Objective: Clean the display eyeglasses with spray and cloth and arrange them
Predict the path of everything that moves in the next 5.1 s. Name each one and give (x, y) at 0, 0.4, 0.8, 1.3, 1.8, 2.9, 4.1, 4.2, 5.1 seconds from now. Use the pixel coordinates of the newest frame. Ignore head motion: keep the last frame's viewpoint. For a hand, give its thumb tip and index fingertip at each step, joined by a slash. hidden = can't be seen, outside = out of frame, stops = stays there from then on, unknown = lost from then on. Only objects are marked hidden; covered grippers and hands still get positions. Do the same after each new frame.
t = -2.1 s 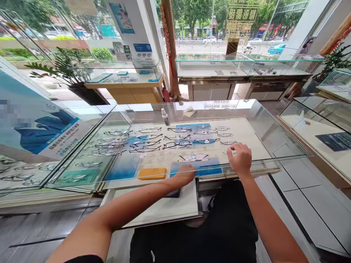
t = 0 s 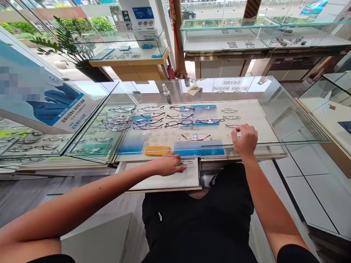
thin silver-framed eyeglasses: (188, 131) (180, 137) (198, 121) (206, 113) stops
slim dark-framed eyeglasses: (208, 121) (208, 121) (208, 121) (208, 121) (208, 121) (208, 121) (218, 135) (215, 151) (179, 139)
right hand: (235, 130)/(235, 133) (236, 130)/(235, 134) (236, 132)/(234, 136) (235, 132)/(234, 138) (235, 133)/(234, 138) (236, 131)/(236, 137) (237, 131)/(236, 137) (237, 131)/(237, 137) (250, 127)/(249, 124)

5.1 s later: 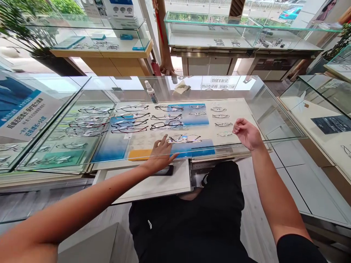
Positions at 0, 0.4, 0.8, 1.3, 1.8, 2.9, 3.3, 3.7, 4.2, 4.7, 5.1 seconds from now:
slim dark-framed eyeglasses: (167, 142) (178, 125) (195, 117) (197, 117) (197, 116) (197, 119) stops
eyeglasses with tagged, blue-sheen lenses: (184, 139) (184, 139) (184, 139) (184, 139) (184, 139) (184, 139) (187, 141) (187, 139) (174, 179) (181, 149) (185, 147)
left hand: (178, 152)/(176, 143) (188, 132)/(188, 126) (201, 126)/(200, 119) (202, 126)/(202, 122) (201, 125)/(201, 122) (177, 178)/(172, 183) (191, 150)/(191, 144) (190, 148)/(187, 145) (171, 185)/(174, 185) (184, 162)/(185, 151) (188, 161)/(189, 152)
right hand: (239, 127)/(238, 124) (234, 126)/(236, 124) (228, 127)/(231, 127) (227, 127)/(229, 127) (227, 128)/(228, 127) (230, 126)/(232, 125) stops

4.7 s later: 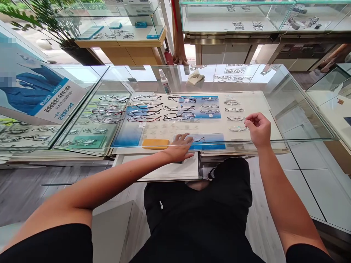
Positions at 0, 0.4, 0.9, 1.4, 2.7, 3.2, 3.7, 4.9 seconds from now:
slim dark-framed eyeglasses: (210, 112) (210, 112) (210, 112) (210, 112) (210, 110) (210, 124) stops
left hand: (193, 154)/(195, 143) (197, 154)/(199, 145) (198, 155)/(198, 149) (198, 156)/(196, 150) (206, 118)/(211, 117) (207, 130)/(211, 130) (210, 125)/(210, 127) (208, 113)/(209, 114)
right hand: (245, 121)/(247, 120) (246, 121)/(247, 120) (246, 121)/(247, 120) (246, 121)/(247, 120) (241, 123)/(243, 130) stops

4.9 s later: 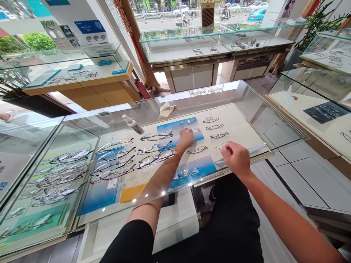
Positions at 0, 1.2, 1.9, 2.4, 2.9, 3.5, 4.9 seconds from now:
round black-framed eyeglasses: (155, 159) (155, 159) (155, 159) (158, 160) (146, 171) (168, 179) (174, 157)
left hand: (191, 137)/(193, 137) (195, 148)/(194, 149) (157, 218)/(151, 226) (75, 238)/(65, 226) (100, 226)/(67, 214) stops
right hand: (224, 147)/(228, 155) (224, 148)/(232, 159) (218, 148)/(229, 157) (162, 158)/(166, 160) (153, 180)/(154, 177) (163, 203)/(167, 183) (164, 171)/(174, 160)

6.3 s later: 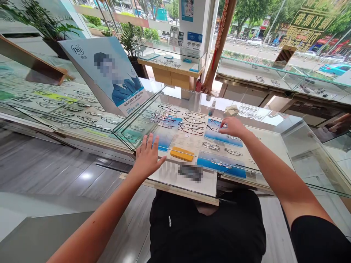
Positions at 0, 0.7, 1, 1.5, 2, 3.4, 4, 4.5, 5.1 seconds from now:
thin black-framed eyeglasses: (217, 129) (218, 131) (210, 154) (193, 173) (201, 136) (213, 132) hidden hidden hidden
thin black-framed eyeglasses: (219, 123) (219, 128) (211, 149) (194, 169) (202, 133) (216, 130) (217, 127) (216, 126) (217, 123)
right hand: (219, 131)/(221, 129) (221, 134)/(222, 136) (218, 158)/(219, 159) (201, 176)/(201, 178) (202, 138)/(200, 137) (214, 133)/(215, 133) (215, 132)/(214, 131) (214, 130)/(214, 127) (216, 129)/(214, 127)

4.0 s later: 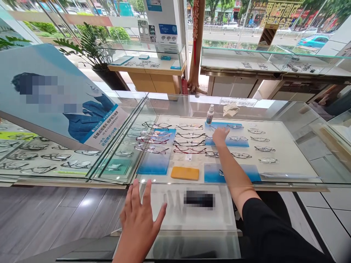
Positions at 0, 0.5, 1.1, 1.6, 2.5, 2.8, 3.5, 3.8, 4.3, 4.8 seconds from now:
dark red-framed eyeglasses: (189, 151) (189, 151) (189, 151) (189, 151) (189, 151) (189, 151) (188, 151) (185, 219) (193, 170) (186, 153)
left hand: (160, 201)/(148, 179) (160, 200)/(148, 179) (162, 199)/(147, 179) (163, 200)/(148, 179) (163, 199)/(150, 179) (134, 192)/(119, 177) (97, 158)/(77, 168) (98, 156)/(78, 167) (99, 157)/(80, 167) (98, 158)/(80, 164)
right hand: (216, 135)/(215, 134) (215, 134)/(213, 130) (216, 132)/(214, 130) (217, 137)/(216, 137) (192, 190)/(188, 188) (202, 169)/(205, 172) (193, 149)/(193, 152) (200, 214)/(200, 219) (197, 171)/(198, 173) (189, 153)/(189, 154)

